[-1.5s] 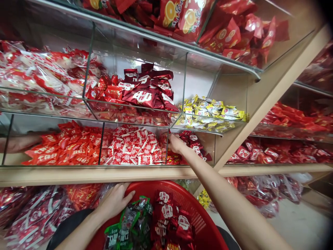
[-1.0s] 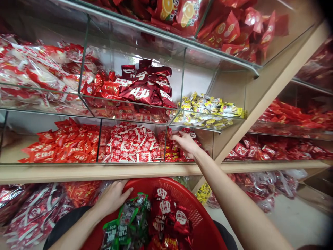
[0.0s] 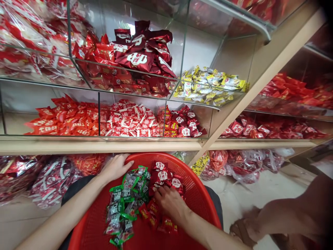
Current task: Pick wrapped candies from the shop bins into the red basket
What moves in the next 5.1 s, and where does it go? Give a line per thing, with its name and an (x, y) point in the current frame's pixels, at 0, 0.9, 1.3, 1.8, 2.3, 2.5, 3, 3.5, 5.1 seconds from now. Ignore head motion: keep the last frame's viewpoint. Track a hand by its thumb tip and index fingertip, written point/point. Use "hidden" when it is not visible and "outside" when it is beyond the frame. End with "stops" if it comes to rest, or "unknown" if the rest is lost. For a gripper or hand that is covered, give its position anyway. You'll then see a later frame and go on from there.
small red and gold wrapped candy: hidden hidden (169, 118) (175, 115) hidden hidden hidden hidden hidden
right hand: (159, 200)/(157, 198) (175, 125)/(170, 124) (172, 122)/(169, 123) (175, 119)/(176, 116) (169, 206)/(168, 205) (172, 200)/(168, 201) (158, 218)/(155, 216) (166, 208)/(167, 204) unknown

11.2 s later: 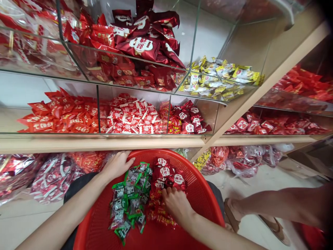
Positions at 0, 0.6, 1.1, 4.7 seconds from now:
left hand: (134, 158)/(133, 152) (134, 158)/(133, 152) (134, 158)/(132, 153) (144, 152)/(144, 149)
right hand: (167, 199)/(166, 196) (191, 212)/(179, 207) (187, 207)/(179, 204) unknown

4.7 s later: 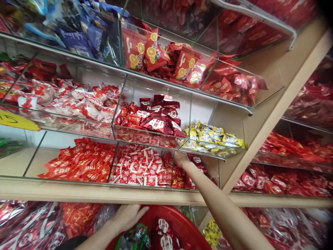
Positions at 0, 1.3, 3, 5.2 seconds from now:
left hand: (147, 208)/(147, 202) (146, 211)/(139, 213) (146, 212)/(141, 207) (146, 210)/(139, 213)

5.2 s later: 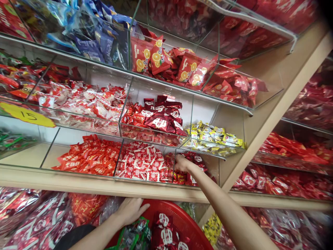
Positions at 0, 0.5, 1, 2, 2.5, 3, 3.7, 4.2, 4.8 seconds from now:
handful of red and gold wrapped candies: hidden hidden (185, 171) (190, 169) (192, 167) (200, 213) outside outside outside
right hand: (173, 169)/(170, 164) (176, 161)/(178, 162) (181, 163)/(180, 165) (177, 176)/(179, 171) (183, 170)/(185, 167) (200, 206)/(201, 206) outside outside outside

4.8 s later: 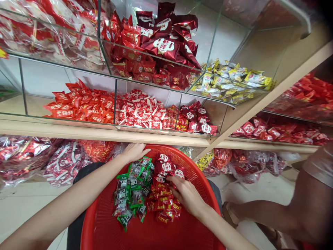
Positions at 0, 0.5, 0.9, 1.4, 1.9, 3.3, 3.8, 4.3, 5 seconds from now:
handful of red and gold wrapped candies: (172, 186) (180, 188) (178, 208) hidden hidden hidden hidden hidden hidden
right hand: (175, 188)/(167, 182) (173, 192)/(174, 182) (186, 214)/(177, 204) (186, 204)/(185, 196) (178, 202)/(180, 194) (190, 207)/(182, 198) (194, 141)/(199, 154) (176, 128)/(175, 124) (175, 125)/(171, 116)

